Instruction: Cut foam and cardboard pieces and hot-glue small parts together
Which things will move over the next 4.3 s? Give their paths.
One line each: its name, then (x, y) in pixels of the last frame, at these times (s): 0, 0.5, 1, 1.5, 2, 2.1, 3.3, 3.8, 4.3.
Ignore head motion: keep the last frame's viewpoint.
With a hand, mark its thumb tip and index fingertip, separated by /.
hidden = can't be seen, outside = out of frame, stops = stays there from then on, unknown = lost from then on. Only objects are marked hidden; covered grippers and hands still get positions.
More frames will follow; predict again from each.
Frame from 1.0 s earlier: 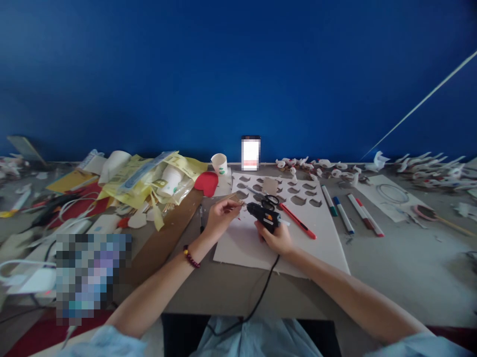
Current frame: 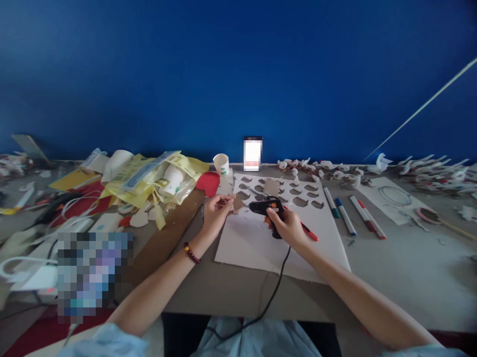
black hot glue gun: (270, 208) (259, 221) (256, 227) (253, 233) stops
small foam and cardboard bird figure: (226, 199) (224, 197) (226, 198) (226, 199) (226, 200) (227, 200) (242, 202) (241, 198) (241, 198)
right hand: (268, 209)/(267, 223) (257, 220)/(267, 234) (261, 217)/(269, 235) (259, 222)/(269, 233) (247, 218)/(244, 221) (244, 214)/(238, 216) (246, 203)/(247, 202) (246, 202)/(247, 195) (247, 203)/(245, 197)

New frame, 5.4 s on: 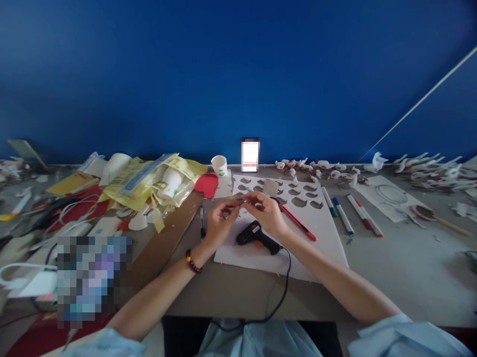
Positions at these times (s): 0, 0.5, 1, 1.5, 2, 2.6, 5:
small foam and cardboard bird figure: (241, 199) (241, 201) (241, 203) (241, 204) (241, 204) (241, 204) (232, 203)
white marker with bright red cap: (369, 218) (369, 218) (369, 218) (369, 218) (369, 218) (369, 218) (41, 220)
right hand: (245, 205)/(242, 199) (247, 205)/(243, 202) (245, 207)/(240, 203) (246, 209)/(241, 207) (246, 208)/(242, 208) (247, 208)/(242, 208) (76, 225)/(85, 224)

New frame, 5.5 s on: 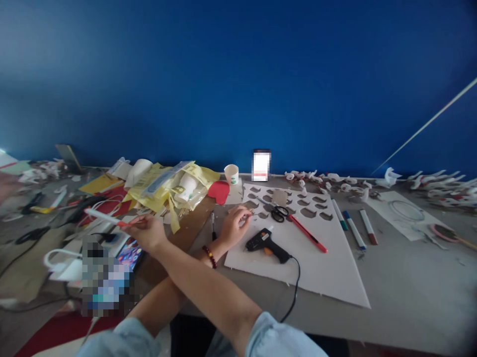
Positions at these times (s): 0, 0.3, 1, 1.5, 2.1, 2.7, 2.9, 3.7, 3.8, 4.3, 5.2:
left hand: (249, 216)/(251, 217) (249, 217)/(251, 217) (245, 210)/(245, 210) stops
right hand: (114, 229)/(132, 225) (114, 227)/(131, 225) (133, 233)/(132, 233) (258, 199)/(256, 200) (253, 206)/(252, 206) (252, 205)/(248, 203) (251, 206)/(248, 203) (251, 207)/(248, 204) (251, 207)/(248, 205) (251, 207)/(252, 208) (254, 203)/(251, 199)

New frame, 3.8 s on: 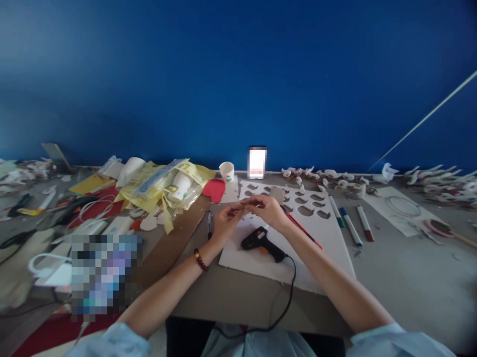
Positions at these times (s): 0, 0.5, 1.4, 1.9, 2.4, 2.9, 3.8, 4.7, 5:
small foam and cardboard bird figure: (243, 203) (244, 204) (244, 203) (244, 203) (246, 202) (245, 204) (248, 203) (308, 170) (311, 175)
left hand: (244, 210)/(243, 209) (243, 211)/(242, 210) (243, 208)/(242, 206) (242, 206)/(238, 202) (242, 207)/(237, 198) (239, 205)/(240, 203) (243, 211)/(246, 213) (240, 210)/(240, 210) (240, 212)/(242, 212)
right hand: (246, 206)/(243, 204) (246, 206)/(247, 207) (249, 201)/(246, 198) (250, 202)/(248, 198) (251, 198)/(249, 196) (249, 203)/(249, 202) (250, 200)/(252, 199) (308, 172)/(310, 170) (310, 176)/(312, 177)

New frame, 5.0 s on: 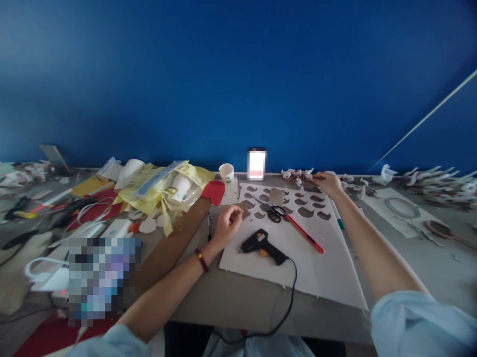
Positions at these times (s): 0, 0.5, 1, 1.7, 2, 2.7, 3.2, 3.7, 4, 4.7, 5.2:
small foam and cardboard bird figure: (310, 177) (310, 177) (311, 178) (304, 174) (300, 174) (314, 175) (313, 178) stops
right hand: (310, 178)/(311, 179) (312, 180)/(311, 180) (314, 179)/(312, 180) (307, 175)/(306, 174) (300, 176)/(301, 174) (316, 174)/(316, 175) (314, 181)/(314, 179) (314, 181)/(314, 179) (315, 180)/(313, 180) (310, 182)/(308, 179) (308, 183)/(306, 179)

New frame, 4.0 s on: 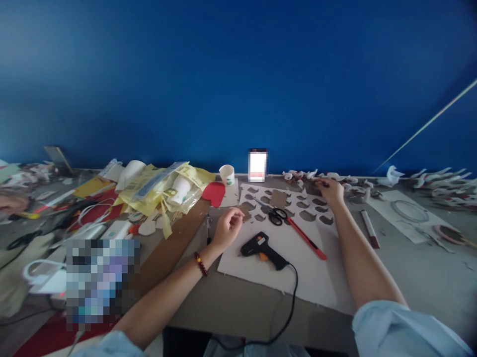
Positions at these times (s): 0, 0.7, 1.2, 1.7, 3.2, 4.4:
red utility knife: (307, 239) (307, 239) (307, 239) (307, 239) (297, 219) (302, 212)
small brown cardboard sheet: (245, 213) (245, 213) (245, 213) (245, 213) hidden (230, 222)
left hand: (241, 217)/(243, 218) (241, 217)/(244, 218) (241, 217)/(244, 218) (241, 217)/(243, 217) (249, 217)/(254, 210) (212, 176)/(215, 148)
right hand: (317, 182)/(315, 181) (312, 184)/(311, 181) (310, 185)/(309, 181) (335, 159)/(333, 161) (302, 223)/(298, 221) (242, 216)/(242, 215)

